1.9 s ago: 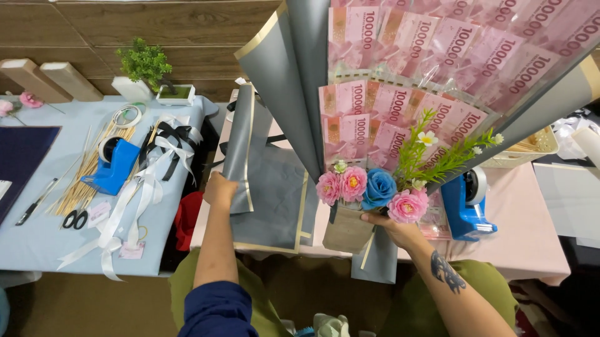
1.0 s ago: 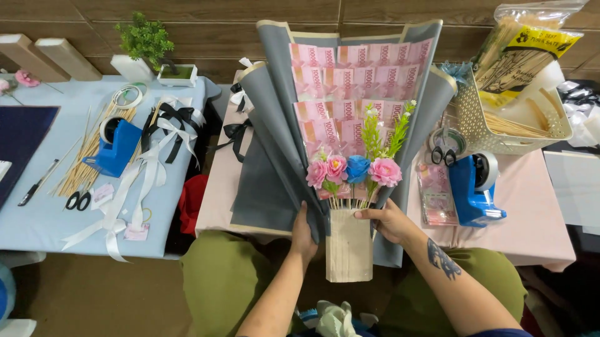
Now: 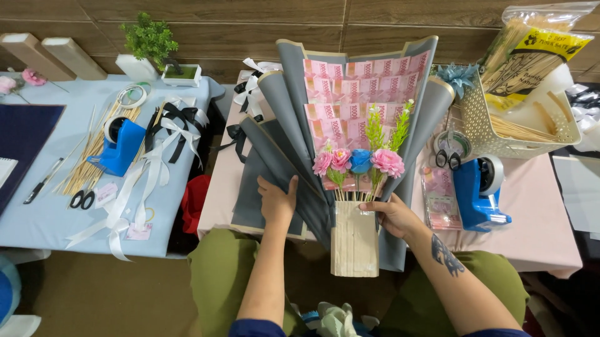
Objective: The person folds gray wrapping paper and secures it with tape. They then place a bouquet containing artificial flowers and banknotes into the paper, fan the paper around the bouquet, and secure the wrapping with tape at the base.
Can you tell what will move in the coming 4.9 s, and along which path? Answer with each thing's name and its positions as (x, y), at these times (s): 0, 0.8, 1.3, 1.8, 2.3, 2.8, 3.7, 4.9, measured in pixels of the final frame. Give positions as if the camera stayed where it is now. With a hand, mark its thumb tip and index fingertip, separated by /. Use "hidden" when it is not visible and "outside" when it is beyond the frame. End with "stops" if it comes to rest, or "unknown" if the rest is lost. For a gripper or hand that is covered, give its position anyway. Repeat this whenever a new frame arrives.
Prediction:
banknote and flower bouquet: (358, 139) (341, 153) (335, 153) (334, 156) (333, 157) (333, 156) (330, 157) (329, 160)
left hand: (296, 177)/(260, 178) (301, 188)/(307, 183) (304, 193)/(300, 195) (308, 217)/(303, 213) (316, 209)/(322, 207) (327, 212)/(319, 204) (334, 214)/(325, 218) (288, 189)/(275, 183)
right hand: (360, 206)/(360, 191) (348, 208)/(346, 195) (347, 202)/(346, 191) (347, 206)/(350, 197) (343, 207)/(347, 196) (342, 207)/(351, 201) (341, 209)/(350, 207) (335, 213)/(349, 215)

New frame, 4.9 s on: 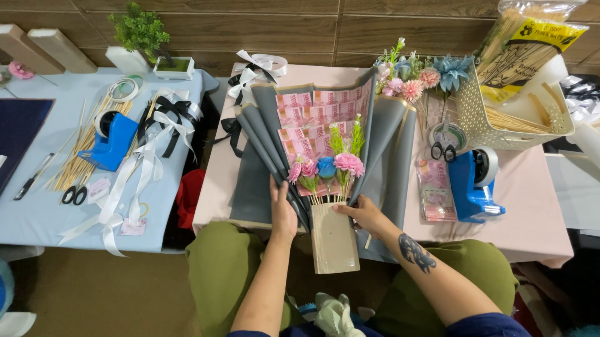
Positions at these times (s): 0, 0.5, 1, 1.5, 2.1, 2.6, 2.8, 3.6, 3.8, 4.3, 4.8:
black-handled scissors: (443, 144) (443, 144) (443, 144) (441, 138) (460, 135) (529, 214) (525, 212) (529, 216) stops
left hand: (284, 182)/(271, 176) (310, 215)/(290, 205) (322, 215)/(297, 207) (322, 216)/(304, 207) (324, 216)/(308, 207) (324, 215)/(317, 214) (324, 216)/(317, 215) (322, 195)/(305, 203) (316, 199)/(305, 197) (309, 203)/(307, 198) (315, 204)/(315, 202)
right hand: (331, 206)/(345, 207) (335, 207)/(345, 204) (336, 200)/(341, 199) (439, 152)/(445, 150) (454, 151)/(470, 142) (527, 230)/(537, 229) (524, 227)/(531, 230) (345, 204)/(350, 213) (342, 204)/(350, 214) (342, 206)/(351, 212) (338, 207)/(346, 213)

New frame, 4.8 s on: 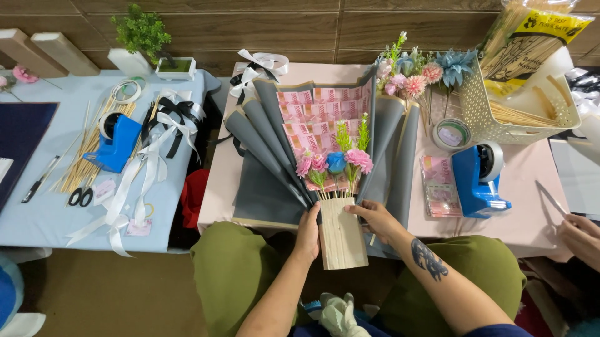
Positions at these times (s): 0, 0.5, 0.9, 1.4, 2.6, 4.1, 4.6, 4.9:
strip of clear tape: hidden hidden hidden hidden hidden hidden (485, 169) (492, 192)
left hand: (319, 203)/(318, 201) (330, 210)/(322, 210) (332, 209)/(322, 208) (328, 208)/(317, 209) (320, 215)/(291, 205) (315, 214)/(303, 213) (315, 217)/(315, 222) (314, 217)/(314, 224)
right hand: (342, 206)/(350, 212) (342, 209)/(349, 212) (342, 210)/(347, 212) (344, 212)/(350, 214) (339, 215)/(346, 216) (336, 212)/(345, 215) (485, 172)/(490, 172) (497, 194)/(495, 198)

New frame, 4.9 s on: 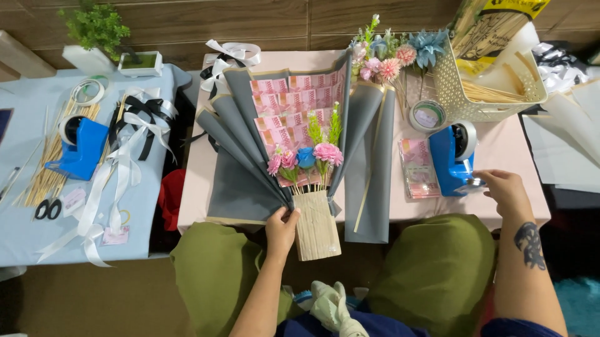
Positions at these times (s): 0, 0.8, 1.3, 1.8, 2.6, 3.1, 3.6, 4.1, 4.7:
strip of clear tape: (469, 170) (476, 192) (444, 175) (290, 203) (288, 203) (287, 203) (290, 204) (288, 203) hidden
left hand: (298, 209)/(298, 216) (297, 210)/(295, 216) (298, 211)/(290, 211) (300, 211)/(290, 209) (301, 212)/(289, 208) (287, 211)/(288, 206) stops
right hand: (474, 172)/(472, 176) (483, 193)/(476, 195) (444, 175)/(443, 180) (291, 207)/(288, 204) (287, 207)/(282, 189) (293, 206)/(279, 186) (291, 202)/(286, 189) (296, 196)/(278, 199) (293, 197)/(285, 200)

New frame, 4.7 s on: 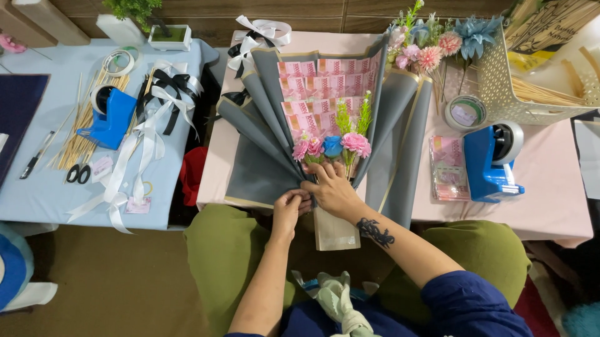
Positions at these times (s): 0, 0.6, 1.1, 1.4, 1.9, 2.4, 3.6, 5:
banknote and flower bouquet: (330, 130) (332, 131) (333, 130) (333, 129) (332, 129) (334, 127) (326, 130) (317, 134)
left hand: (302, 195)/(308, 193) (308, 196)/(311, 193) (310, 195)/(311, 194) (307, 193)/(308, 194) (308, 193)/(309, 192) (318, 198)/(316, 189) (304, 155)/(292, 153) (325, 197)/(314, 191)
right hand: (314, 185)/(305, 186) (316, 185)/(315, 189) (316, 185)/(315, 188) (316, 185)/(315, 188) (321, 183)/(318, 184) (343, 196)/(349, 179) (341, 200)/(355, 166) (362, 193)/(354, 188)

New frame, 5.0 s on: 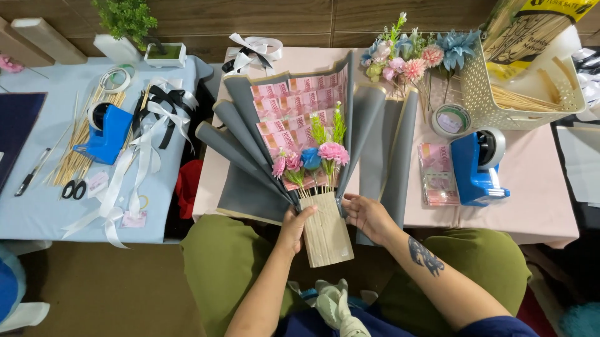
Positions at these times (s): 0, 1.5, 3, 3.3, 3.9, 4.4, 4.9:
banknote and flower bouquet: (307, 145) (306, 146) (319, 150) (320, 150) stops
folded gray wrapping paper cone: (241, 157) (245, 169) (250, 166) (250, 165) (249, 159) stops
folded gray wrapping paper cone: (387, 161) (376, 157) (378, 149) (380, 150) (380, 147) (383, 142) (385, 140)
left hand: (317, 206)/(307, 201) (323, 207)/(315, 206) (333, 215)/(320, 211) (334, 216)/(319, 213) (335, 217)/(310, 208) (331, 210)/(314, 205) (291, 196)/(322, 202)
right hand: (353, 201)/(345, 196) (359, 185)/(366, 171) (360, 180)/(352, 188) (360, 185)/(354, 190) (348, 209)/(347, 192) (351, 206)/(351, 191) (356, 203)/(357, 190)

